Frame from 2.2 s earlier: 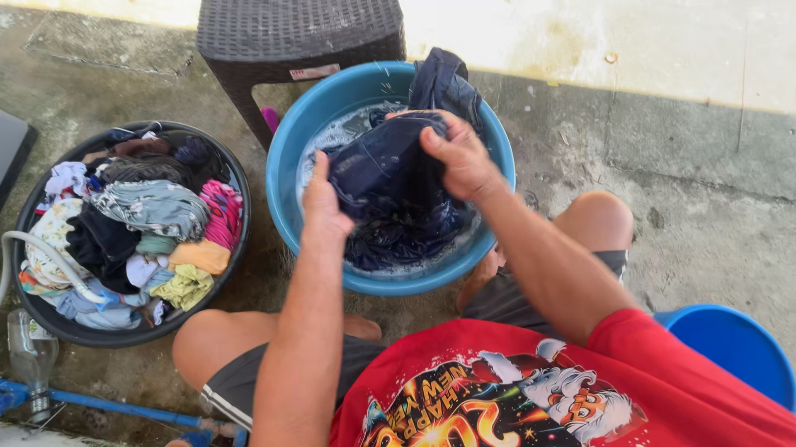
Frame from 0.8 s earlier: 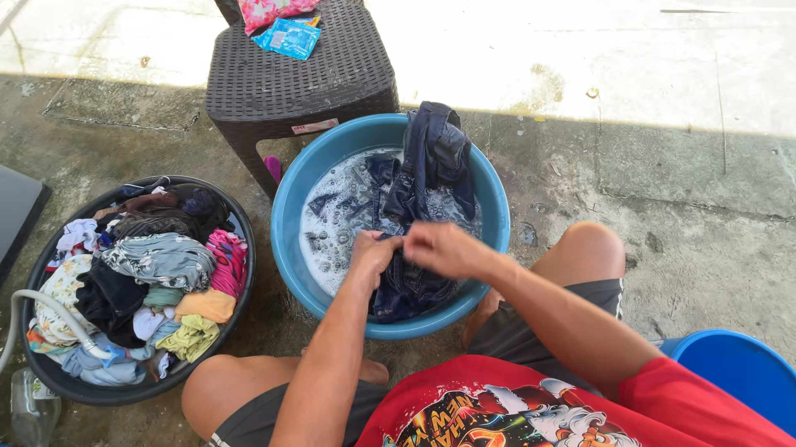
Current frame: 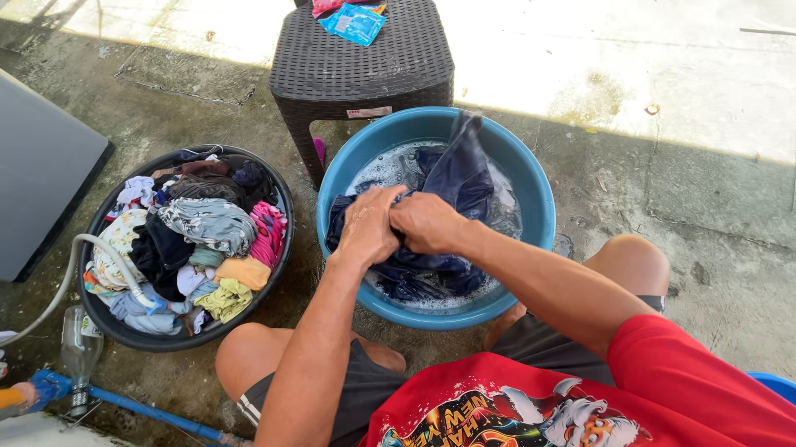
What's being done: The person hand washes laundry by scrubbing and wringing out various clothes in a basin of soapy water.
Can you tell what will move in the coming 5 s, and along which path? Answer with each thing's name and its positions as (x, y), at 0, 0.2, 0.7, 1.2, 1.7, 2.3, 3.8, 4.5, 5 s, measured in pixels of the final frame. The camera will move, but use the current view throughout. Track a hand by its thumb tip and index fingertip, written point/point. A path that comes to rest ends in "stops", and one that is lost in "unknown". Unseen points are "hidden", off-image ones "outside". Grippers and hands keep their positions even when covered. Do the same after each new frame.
dark navy garment: (435, 221) (435, 232) (412, 229) (422, 216) (430, 218) (420, 223) (451, 228) (432, 220) (445, 203)
left hand: (388, 231)/(393, 179) (407, 254)/(406, 235) (363, 187)/(366, 192) (359, 168)/(367, 161) (427, 223)/(412, 212) (408, 187)/(411, 194) (463, 234)/(459, 226) (399, 186)/(402, 168) (390, 155)/(385, 161)
right hand: (412, 234)/(401, 221) (435, 246)/(416, 219) (454, 200)/(455, 165) (511, 165)/(518, 149) (439, 227)/(444, 197) (439, 219)/(452, 177) (450, 162)/(474, 185) (471, 206)/(474, 195) (518, 128)/(527, 132)

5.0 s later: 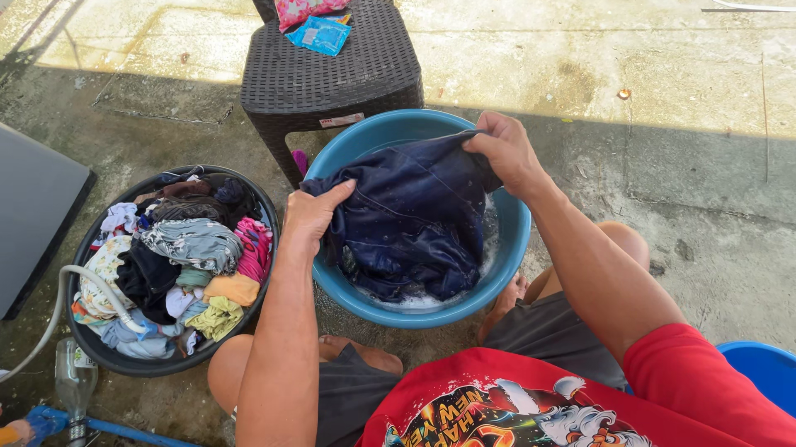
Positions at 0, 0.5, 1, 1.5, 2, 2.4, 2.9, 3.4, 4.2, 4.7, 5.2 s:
dark navy garment: (408, 217) (403, 244) (412, 253) (412, 237) (414, 240) (433, 250) (433, 236) (414, 235) (409, 242) (422, 249) (431, 239)
left hand: (345, 178)/(343, 183) (402, 221)/(390, 194) (390, 221)/(381, 190) (366, 220)/(365, 205) (364, 185)/(378, 193) (408, 197)/(415, 206) (401, 202)/(412, 206) (364, 193)/(380, 203) (362, 186)/(364, 196) (409, 199)/(417, 203) (408, 205)/(417, 214)
right hand: (469, 137)/(478, 139) (418, 199)/(431, 189) (426, 209)/(434, 203) (441, 190)/(445, 190) (405, 188)/(411, 192) (412, 190)/(424, 205) (406, 201)/(420, 218) (438, 165)/(457, 183) (405, 193)/(417, 200) (412, 204)/(424, 216) (399, 233)/(401, 230)

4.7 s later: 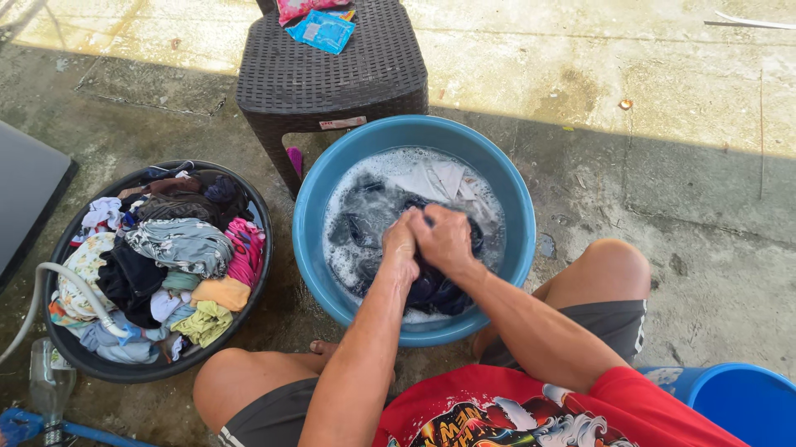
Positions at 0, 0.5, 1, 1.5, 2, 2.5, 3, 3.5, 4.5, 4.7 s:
dark navy garment: (423, 263) (433, 253) (427, 254) (417, 257) (415, 265) (424, 264) (425, 268) (410, 256) (410, 251) (419, 260)
left hand: (411, 211)/(419, 214) (410, 215)/(418, 225) (392, 214)/(405, 220) (385, 203)/(374, 212) (381, 222)/(364, 223) (399, 207)/(405, 207) (403, 218)/(412, 224) (361, 212)/(378, 215) (370, 195)/(380, 204) (397, 205)/(404, 212)
right hand: (415, 219)/(427, 231) (402, 251)/(404, 248) (401, 236)/(415, 247) (403, 205)/(423, 203) (415, 207)/(426, 204) (399, 195)/(408, 205) (398, 218)/(408, 225) (422, 191)/(434, 202) (364, 245)/(392, 246) (397, 198)/(410, 214)

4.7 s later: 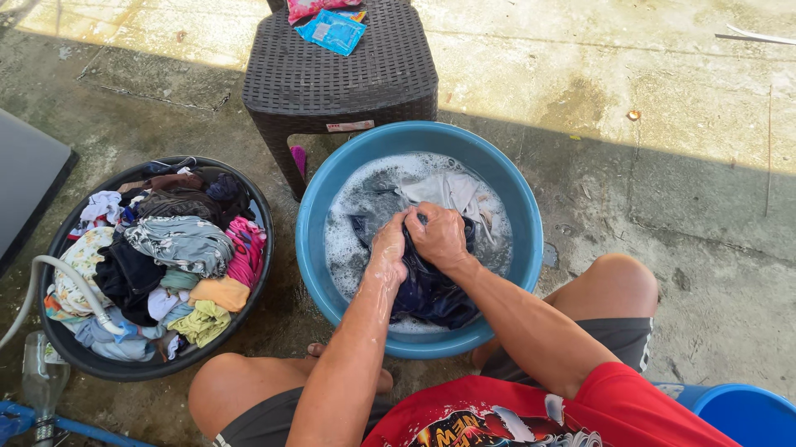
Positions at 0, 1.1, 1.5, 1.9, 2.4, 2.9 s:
dark navy garment: (425, 271) (424, 277) (424, 285) (429, 282) (407, 281) (397, 264)
left hand: (405, 214)/(411, 220) (363, 250)/(355, 226) (438, 248)/(443, 204) (440, 261)/(424, 267) (388, 243)/(388, 234) (346, 220)/(340, 212)
right hand: (407, 209)/(419, 225) (425, 201)/(448, 215) (474, 263)/(474, 254) (456, 261)/(461, 227) (429, 227)/(413, 203) (455, 202)/(455, 203)

